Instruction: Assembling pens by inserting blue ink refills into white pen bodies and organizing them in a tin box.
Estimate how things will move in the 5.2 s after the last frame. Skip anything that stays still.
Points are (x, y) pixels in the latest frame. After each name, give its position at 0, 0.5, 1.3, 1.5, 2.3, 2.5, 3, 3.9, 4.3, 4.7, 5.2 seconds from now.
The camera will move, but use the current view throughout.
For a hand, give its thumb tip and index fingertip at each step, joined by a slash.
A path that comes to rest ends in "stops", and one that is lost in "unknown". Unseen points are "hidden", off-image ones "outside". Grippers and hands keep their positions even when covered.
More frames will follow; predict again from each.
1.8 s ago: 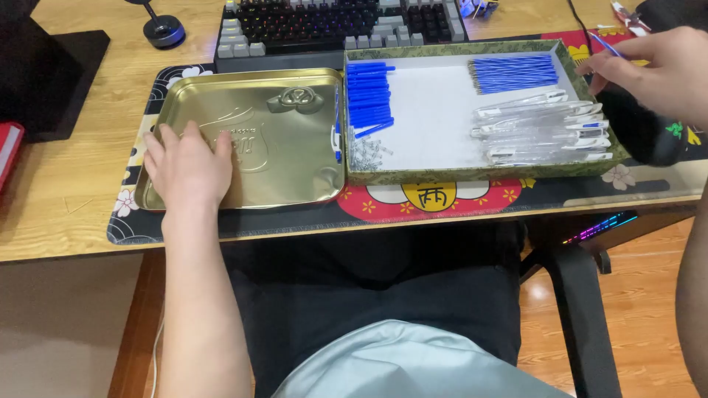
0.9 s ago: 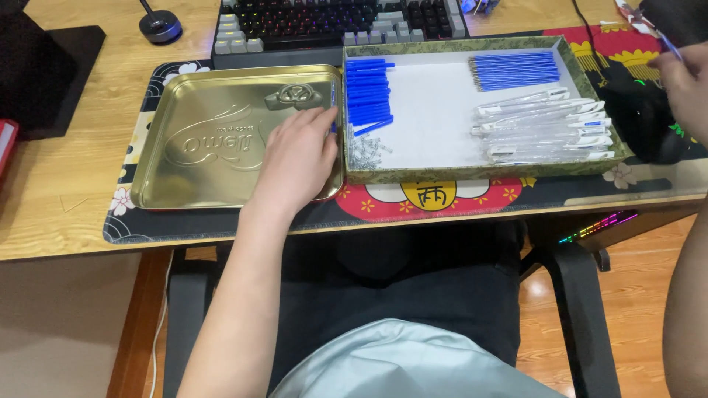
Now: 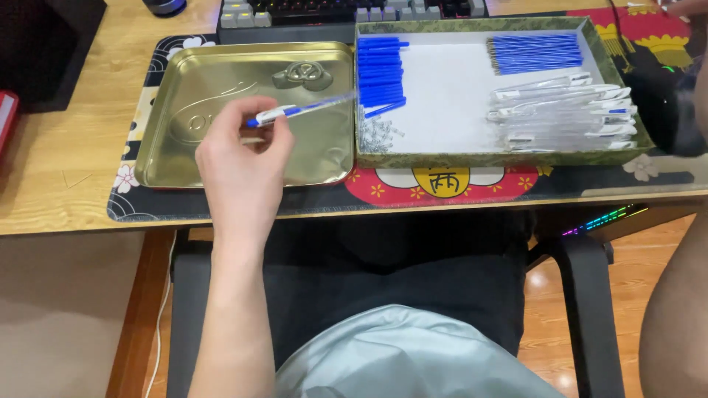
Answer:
clear pen body with white clip: (304, 108) (354, 152) (369, 177) (374, 183) (408, 233) (413, 240) (404, 237) (353, 179) (399, 138) (503, 13) (451, 77)
thin blue ink refill: (618, 84) (431, 174) (446, 178) (442, 157) (515, 56) (418, 74) (388, 44) (427, 173) (432, 112) outside (468, 48)
blue pen plunger tube: (273, 116) (323, 140) (345, 166) (358, 161) (456, 84) (394, 90) (383, 78) hidden hidden hidden hidden
thin blue ink refill: (315, 106) (369, 163) (384, 188) (382, 198) (399, 251) (402, 257) (392, 255) (361, 184) (395, 163) (402, 154) (397, 142)
small metal spring: hidden hidden hidden hidden hidden hidden hidden hidden hidden (412, 112) (403, 89)
left hand: (275, 123)/(279, 110) (326, 147)/(323, 109) (359, 184)/(351, 142) (373, 190)/(372, 163) (411, 226)/(421, 204) (416, 232)/(428, 212) (405, 230)/(417, 210) (308, 176)/(312, 156) (398, 213)/(406, 218) (393, 209)/(405, 214) (388, 206)/(402, 212)
right hand: (690, 22)/(669, 13) (387, 159)/(360, 156) (413, 169)/(383, 173) (429, 146)/(391, 168) (472, 67)/(453, 73) (397, 94)/(395, 90) (387, 69)/(386, 73) (397, 202)/(383, 195) (398, 127)/(388, 133) outside (403, 77)/(404, 80)

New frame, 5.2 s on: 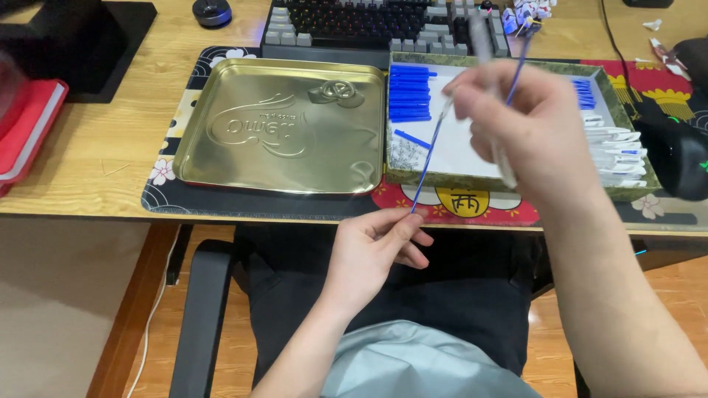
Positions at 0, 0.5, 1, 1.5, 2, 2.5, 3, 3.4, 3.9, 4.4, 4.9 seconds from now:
clear pen body with white clip: (492, 102) (421, 132) (417, 134) (458, 82) (551, 69) (581, 63) (599, 64) (606, 70) (568, 123) (560, 119) hidden
thin blue ink refill: (515, 77) (426, 134) (425, 135) (478, 83) (538, 70) (574, 61) (643, 33) (628, 43) (573, 96) (531, 64) (537, 79)
thin blue ink refill: (430, 157) (423, 158) (411, 153) (430, 141) (546, 76) hidden hidden hidden hidden hidden hidden
left hand: (418, 216)/(429, 223) (414, 214)/(426, 209) (409, 209)/(420, 205) (416, 215)/(417, 193) (368, 274)/(359, 256) (358, 267)/(351, 254) stops
right hand: (453, 97)/(452, 100) (404, 153)/(408, 148) (404, 157)/(403, 147) (433, 113)/(426, 116) (547, 78)/(570, 90) (568, 72)/(583, 82) (602, 63)/(601, 64) (595, 65)/(595, 39) (553, 122)/(554, 120) (543, 72)/(534, 67) (543, 80)/(542, 77)

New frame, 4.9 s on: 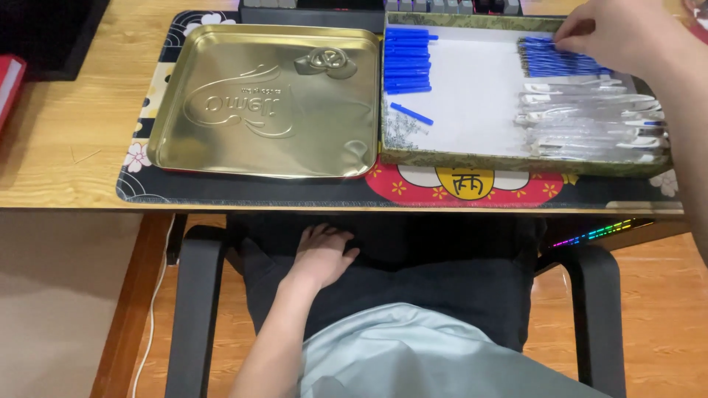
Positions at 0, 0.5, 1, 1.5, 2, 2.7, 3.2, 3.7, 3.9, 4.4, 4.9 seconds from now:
blue pen plunger tube: (412, 114) (412, 114) (416, 118) (412, 46) hidden hidden hidden hidden hidden hidden hidden
clear pen body with white clip: hidden hidden hidden hidden (572, 87) (574, 99) (490, 156) (403, 179) (407, 181) (415, 184) (404, 189)
left hand: (357, 250)/(352, 239) (357, 253)/(352, 243) (360, 251)/(356, 241) (360, 250)/(356, 242) (359, 250)/(353, 241) (391, 268)/(385, 249) (430, 221)/(438, 256) (392, 188)/(406, 181) (399, 193)/(405, 183) (402, 197)/(410, 186) (405, 204)/(407, 151)

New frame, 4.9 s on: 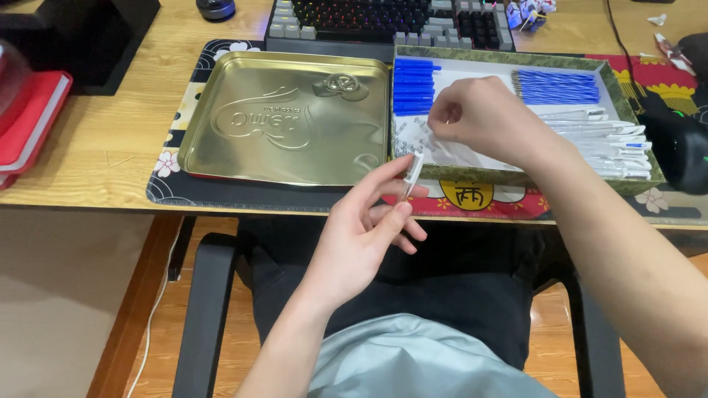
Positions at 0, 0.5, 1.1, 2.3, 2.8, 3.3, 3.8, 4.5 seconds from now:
clear pen body with white clip: (408, 190) (390, 199) (408, 216) (395, 220) (382, 218) (377, 216) (359, 221) (348, 219)
small metal spring: hidden (437, 191) (440, 198) (429, 198) (416, 197) (407, 189) (400, 182) (394, 181)
left hand: (409, 205)/(410, 159) (404, 196)/(412, 179) (425, 214)/(433, 198) (421, 206)/(420, 207) (405, 195)/(411, 204) (407, 200)/(410, 200) (397, 193)/(403, 184) (394, 192)/(396, 185)
right hand: (439, 127)/(435, 133) (453, 197)/(457, 203) (459, 207)/(463, 205) (439, 200)/(436, 197) (427, 203)/(426, 201) (414, 187)/(406, 187) (406, 185)/(404, 191) (420, 154)/(423, 159)

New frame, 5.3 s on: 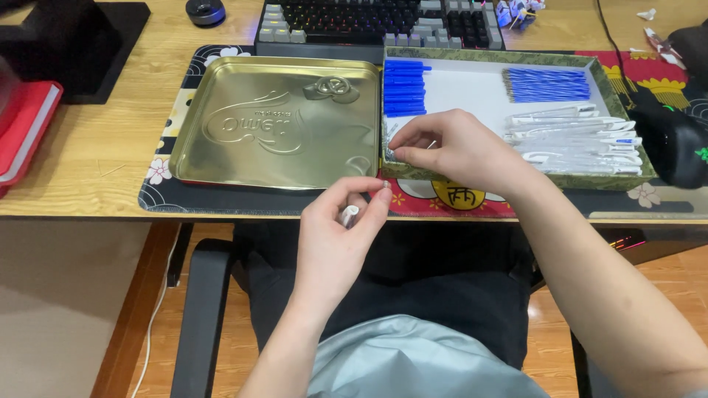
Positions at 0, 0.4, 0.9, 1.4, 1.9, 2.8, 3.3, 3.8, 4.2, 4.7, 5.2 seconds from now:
clear pen body with white clip: (348, 217) (349, 213) (366, 220) (371, 214) (373, 218) (375, 219) (377, 218) (364, 213) (361, 216) (366, 219) (370, 219)
thin blue ink refill: hidden hidden hidden hidden hidden hidden (549, 73) (533, 50) (469, 156) (458, 165) (429, 176)
left hand: (387, 196)/(385, 188) (386, 192)/(388, 198) (390, 196)/(404, 186) (395, 198)/(401, 194) (400, 203)/(405, 199) (401, 205)/(411, 194) (404, 206)/(413, 195) (390, 196)/(402, 192) (393, 198)/(395, 206) (398, 203)/(398, 211) (402, 207)/(401, 201)
right hand: (399, 156)/(390, 146) (392, 180)/(377, 180) (404, 175)/(399, 177) (401, 184)/(398, 181) (408, 194)/(404, 192) (468, 119)/(454, 115) (560, 77)/(561, 85) (547, 64)/(544, 63) (483, 160)/(472, 163) (475, 168)/(466, 170) (442, 181)/(432, 180)

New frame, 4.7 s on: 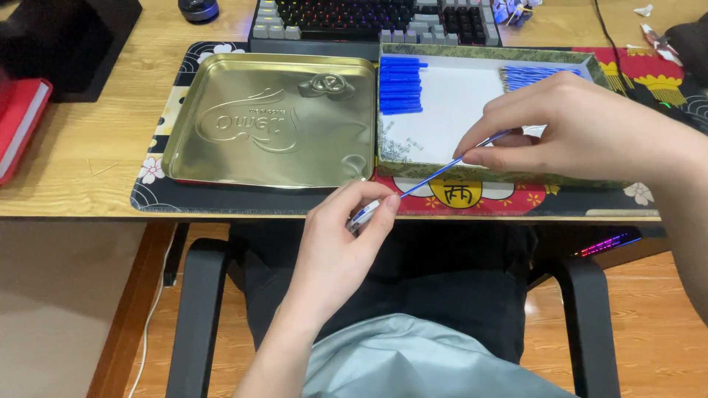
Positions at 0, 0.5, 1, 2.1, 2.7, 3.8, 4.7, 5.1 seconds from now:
clear pen body with white clip: (362, 217) (366, 216) (357, 210) (377, 199) hidden (376, 189) (349, 245) (355, 243)
thin blue ink refill: (456, 161) (426, 173) hidden hidden hidden hidden (365, 275) (370, 273)
blue pen plunger tube: hidden hidden (400, 98) (416, 165) (414, 165) (380, 180) (322, 191) (330, 188)
left hand: (394, 201)/(394, 209) (399, 204)/(398, 199) (389, 197)/(386, 194) (384, 195)/(393, 181) (385, 198)/(391, 186) (378, 189)/(385, 179) (308, 163)/(322, 215) (329, 171)/(329, 212)
right hand: (473, 164)/(464, 167) (439, 178)/(429, 177) (397, 99)/(395, 98) (400, 186)/(390, 183) (396, 192)/(382, 190) (483, 136)/(453, 98) (673, 101)/(683, 92) (642, 122)/(674, 83)

